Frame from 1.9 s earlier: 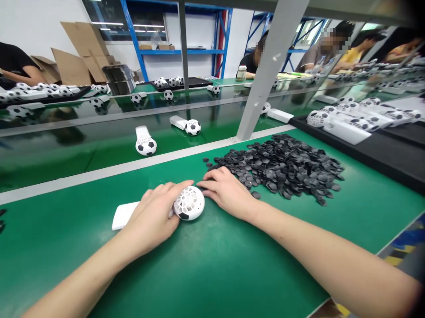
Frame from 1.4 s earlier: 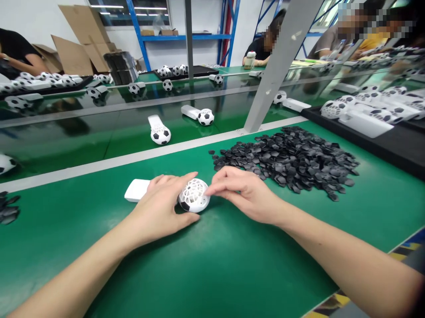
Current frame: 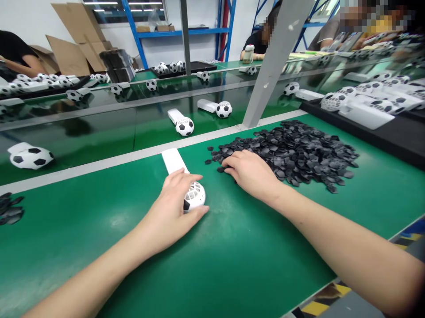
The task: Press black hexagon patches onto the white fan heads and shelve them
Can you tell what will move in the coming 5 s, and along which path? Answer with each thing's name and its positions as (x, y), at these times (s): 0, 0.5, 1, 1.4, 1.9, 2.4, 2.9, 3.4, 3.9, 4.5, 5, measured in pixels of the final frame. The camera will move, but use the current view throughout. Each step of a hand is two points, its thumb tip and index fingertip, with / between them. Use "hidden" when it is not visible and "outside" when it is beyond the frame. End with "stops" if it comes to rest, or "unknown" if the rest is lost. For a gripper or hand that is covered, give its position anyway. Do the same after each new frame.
white soccer-ball handheld fan: (188, 187) (189, 187) (191, 189) (192, 188) (188, 189) (193, 188) (194, 188) (192, 189) (193, 188) (146, 123) (154, 118)
black hexagon patch: (220, 170) (217, 175) (199, 209) (199, 205) (191, 205) (182, 206) (184, 207) (182, 205) hidden hidden hidden
black hexagon patch: hidden hidden hidden hidden hidden (218, 175) (200, 199) (198, 198) (198, 200) hidden hidden
left hand: (203, 206)/(201, 180) (193, 209)/(203, 182) (206, 216)/(210, 183) (202, 210)/(204, 170) (195, 211)/(201, 175) (195, 214)/(202, 186) (204, 208)/(202, 187) (198, 202)/(201, 188) (199, 206)/(198, 189) (176, 143)/(164, 124) (116, 133)/(101, 121)
right hand: (226, 168)/(223, 169) (224, 171)/(215, 172) (203, 207)/(200, 213) (200, 206)/(201, 180) (209, 184)/(206, 180) (222, 176)/(214, 174) (202, 200)/(202, 198) (201, 198)/(200, 200) (196, 194)/(203, 194) (213, 178)/(213, 166) (224, 178)/(221, 173)

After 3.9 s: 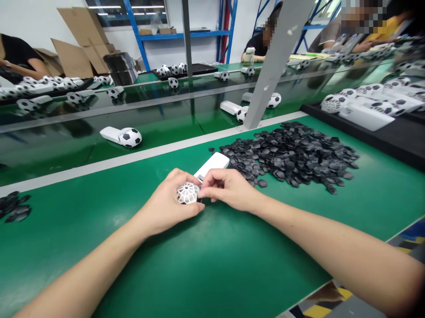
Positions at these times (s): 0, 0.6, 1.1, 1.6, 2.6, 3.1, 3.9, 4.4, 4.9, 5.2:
white soccer-ball handheld fan: (194, 186) (165, 131) (230, 111) stops
white soccer-ball handheld fan: hidden outside outside (7, 161) (165, 177) (195, 186) (198, 187) (200, 187) (196, 191) (192, 187)
black hexagon patch: hidden hidden hidden (224, 174) (216, 177) (204, 197) (199, 201) (199, 199) (191, 204) (183, 198)
left hand: (200, 205)/(198, 188) (177, 144)/(165, 125) (119, 133)/(104, 121) unknown
right hand: (197, 193)/(204, 193) (213, 178)/(213, 166) (224, 178)/(221, 174) (227, 174)/(224, 174) (215, 179)/(214, 179) (210, 196)/(203, 198) (203, 202)/(196, 174) (205, 195)/(198, 175) (225, 182)/(224, 183) (218, 179)/(215, 181)

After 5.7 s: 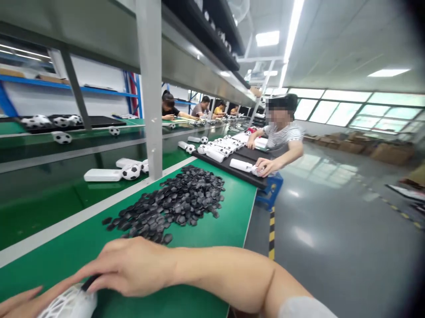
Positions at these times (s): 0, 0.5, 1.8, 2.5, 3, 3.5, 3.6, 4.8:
black hexagon patch: (90, 283) (84, 276) outside outside hidden hidden hidden hidden
black hexagon patch: hidden hidden hidden hidden hidden hidden (119, 258) outside
right hand: (84, 288)/(70, 284) (88, 281)/(79, 286) (88, 276)/(90, 266) outside outside (122, 256)/(119, 257) (125, 256)/(121, 260) outside

